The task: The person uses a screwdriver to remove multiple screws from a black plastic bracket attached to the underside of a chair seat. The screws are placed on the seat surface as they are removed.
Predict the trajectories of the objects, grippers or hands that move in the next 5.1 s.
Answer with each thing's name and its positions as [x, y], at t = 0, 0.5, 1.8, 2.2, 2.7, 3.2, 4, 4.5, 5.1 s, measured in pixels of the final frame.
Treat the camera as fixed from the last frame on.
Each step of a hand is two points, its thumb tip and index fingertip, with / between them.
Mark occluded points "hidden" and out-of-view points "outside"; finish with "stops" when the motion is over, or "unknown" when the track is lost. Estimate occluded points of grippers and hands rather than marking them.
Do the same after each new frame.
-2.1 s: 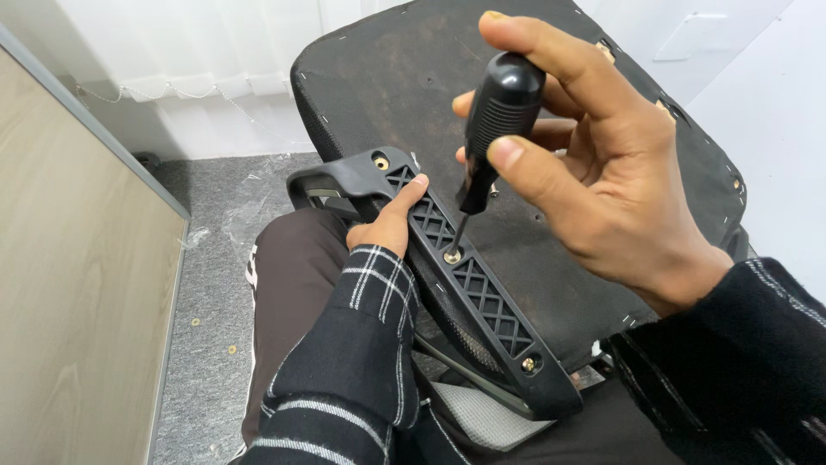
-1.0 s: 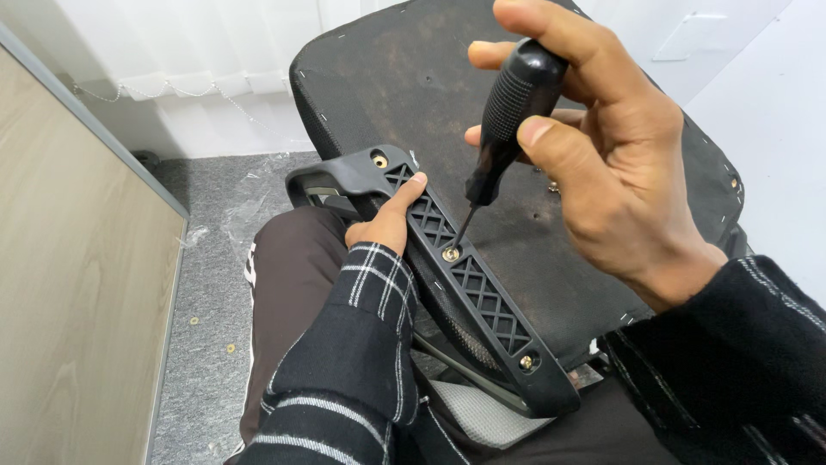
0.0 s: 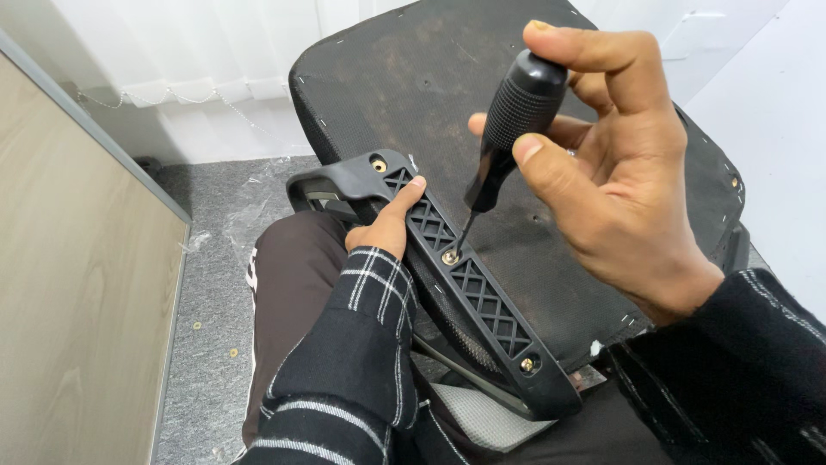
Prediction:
black-handled screwdriver: [503, 142] [502, 152] [494, 151] [485, 151] [494, 161] [489, 160] [505, 151] [498, 155] [493, 161]
right hand: [522, 141]/[538, 62] [501, 157]/[537, 65] [501, 156]/[524, 60] [494, 158]/[504, 68] [492, 179]/[521, 80] [489, 175]/[520, 85] [506, 158]/[544, 78] [500, 173]/[528, 73] [490, 177]/[494, 78]

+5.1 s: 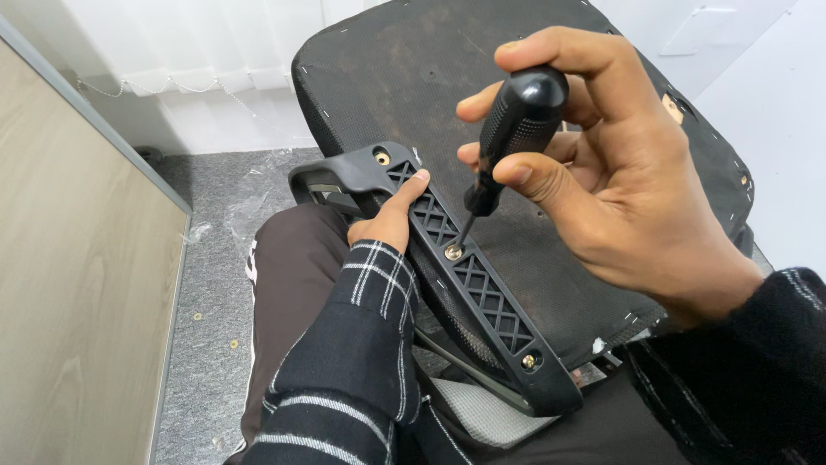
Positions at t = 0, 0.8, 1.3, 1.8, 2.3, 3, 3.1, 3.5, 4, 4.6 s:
black-handled screwdriver: [503, 152] [507, 147] [522, 142] [481, 148] [510, 155] [530, 162] [535, 160] [527, 153] [510, 150] [489, 149]
right hand: [499, 169]/[507, 66] [493, 156]/[517, 49] [504, 143]/[556, 44] [444, 153]/[515, 58] [531, 156]/[540, 41] [497, 132]/[588, 50] [506, 126]/[598, 46] [567, 156]/[564, 25] [507, 152]/[519, 21] [502, 156]/[481, 13]

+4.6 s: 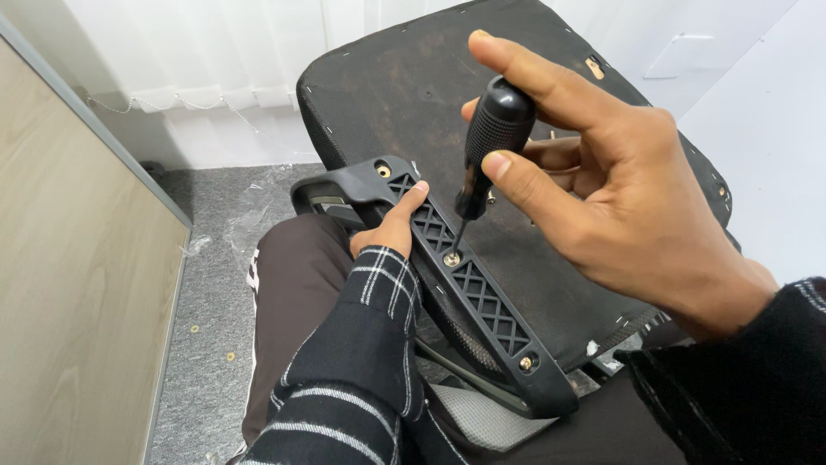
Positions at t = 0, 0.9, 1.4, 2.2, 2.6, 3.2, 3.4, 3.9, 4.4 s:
black-handled screwdriver: [487, 158] [493, 151] [505, 154] [507, 158] [502, 160] [516, 154] [541, 139] [624, 156] [586, 190]
left hand: [424, 188]/[391, 217] [424, 188]/[392, 218] [424, 187]/[391, 222] [424, 189]/[386, 227] [423, 190]/[387, 225] [422, 190]/[389, 222] [419, 190]/[398, 216] [378, 217]/[344, 230] [371, 201]/[338, 216]
right hand: [498, 164]/[478, 39] [479, 147]/[506, 67] [502, 158]/[497, 64] [494, 163]/[515, 75] [488, 158]/[521, 71] [504, 148]/[538, 59] [555, 116]/[583, 47] [644, 75]/[655, 46] [561, 116]/[575, 99]

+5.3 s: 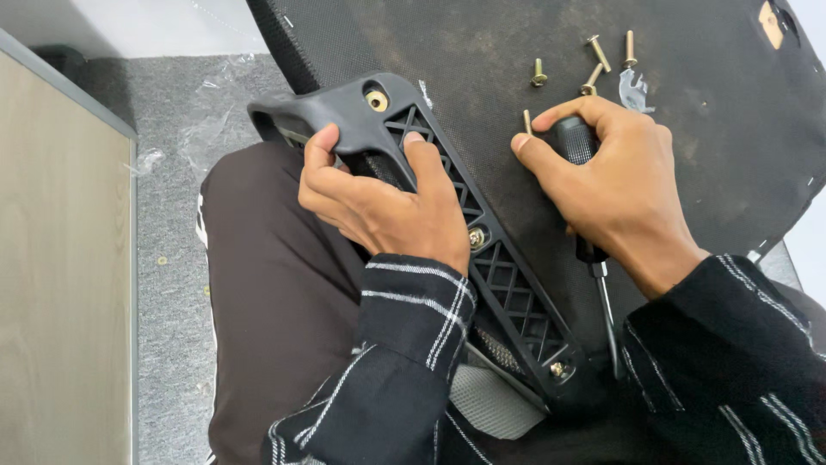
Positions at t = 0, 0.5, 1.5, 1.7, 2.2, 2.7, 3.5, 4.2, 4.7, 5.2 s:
black-handled screwdriver: [590, 226] [585, 206] [529, 187] [529, 189] [537, 189] [535, 188] [540, 198] [543, 197] stops
black plastic armrest bracket: [467, 249] [478, 253] [498, 276] [503, 277] [498, 279] [505, 283] stops
long brass screw: [528, 124] [529, 115] [439, 118] [448, 116] [467, 110] [464, 109] [469, 119] [474, 122] [475, 119] [479, 113]
left hand: [416, 142]/[330, 130] [376, 119]/[312, 130] [374, 106]/[413, 119] [385, 101]/[417, 119] [320, 126]/[384, 110] [326, 131]/[406, 122] [336, 131]/[413, 124] [311, 134]/[402, 134] [361, 103]/[426, 116] [358, 100]/[419, 114]
right hand: [526, 142]/[542, 133] [530, 121]/[534, 110] [453, 103]/[466, 82] [460, 97]/[475, 82] [495, 86]/[494, 75] [495, 88]/[487, 76] [500, 95]/[496, 83] [504, 99]/[498, 88] [507, 97]/[502, 83] [513, 92]/[509, 80]

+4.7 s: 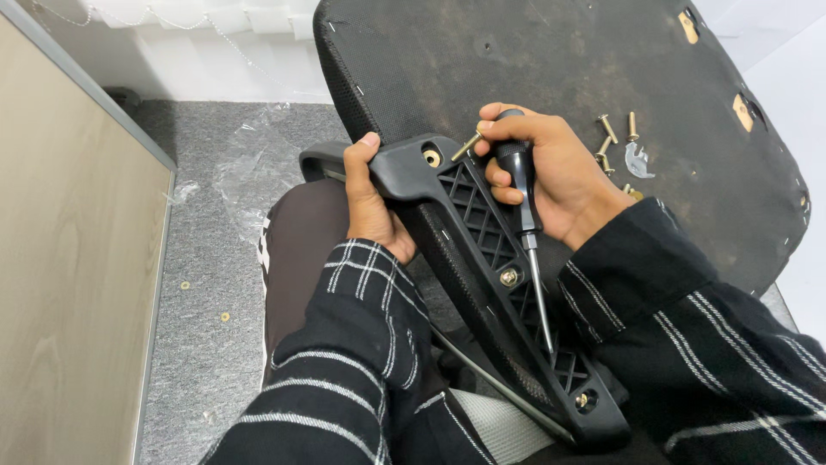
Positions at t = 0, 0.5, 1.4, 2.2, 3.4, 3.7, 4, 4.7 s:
black-handled screwdriver: [525, 213] [530, 213] [515, 212] [500, 212] [552, 85] outside outside [584, 9]
long brass screw: [466, 146] [469, 141] [434, 154] [427, 154] [431, 158] [431, 158] [438, 158] [439, 164]
left hand: [367, 135]/[424, 144] [366, 132]/[418, 142] [352, 134]/[420, 146] [349, 135]/[415, 146] [392, 148]/[415, 162] [426, 166]/[432, 173] [434, 170]/[427, 175] [437, 174]/[432, 178]
right hand: [490, 128]/[487, 116] [495, 124]/[491, 114] [445, 143]/[449, 129] [428, 149]/[436, 131] outside outside outside outside

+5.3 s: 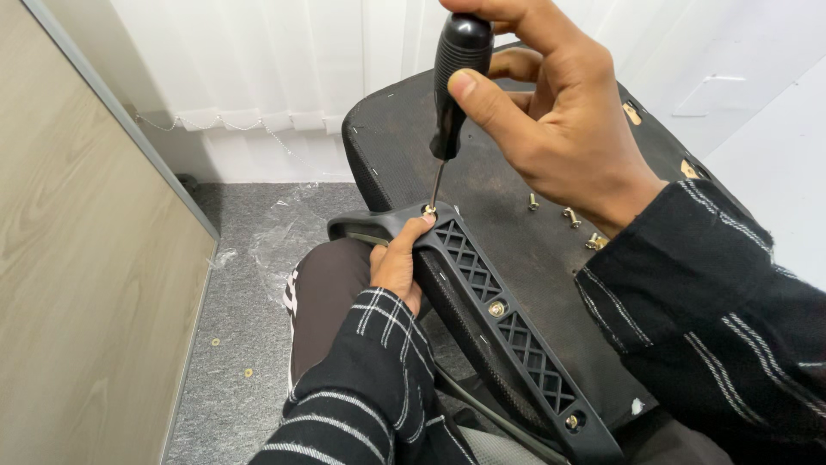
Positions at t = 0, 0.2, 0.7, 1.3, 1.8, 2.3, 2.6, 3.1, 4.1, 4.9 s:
right hand: [466, 93]/[460, 21] [461, 77]/[452, 13] [462, 83]/[470, 26] [450, 62]/[448, 0] [482, 71]/[456, 19] [461, 80]/[446, 24] [453, 74]/[455, 29] [465, 75]/outside [470, 93]/[451, 2] [471, 93]/[469, 7]

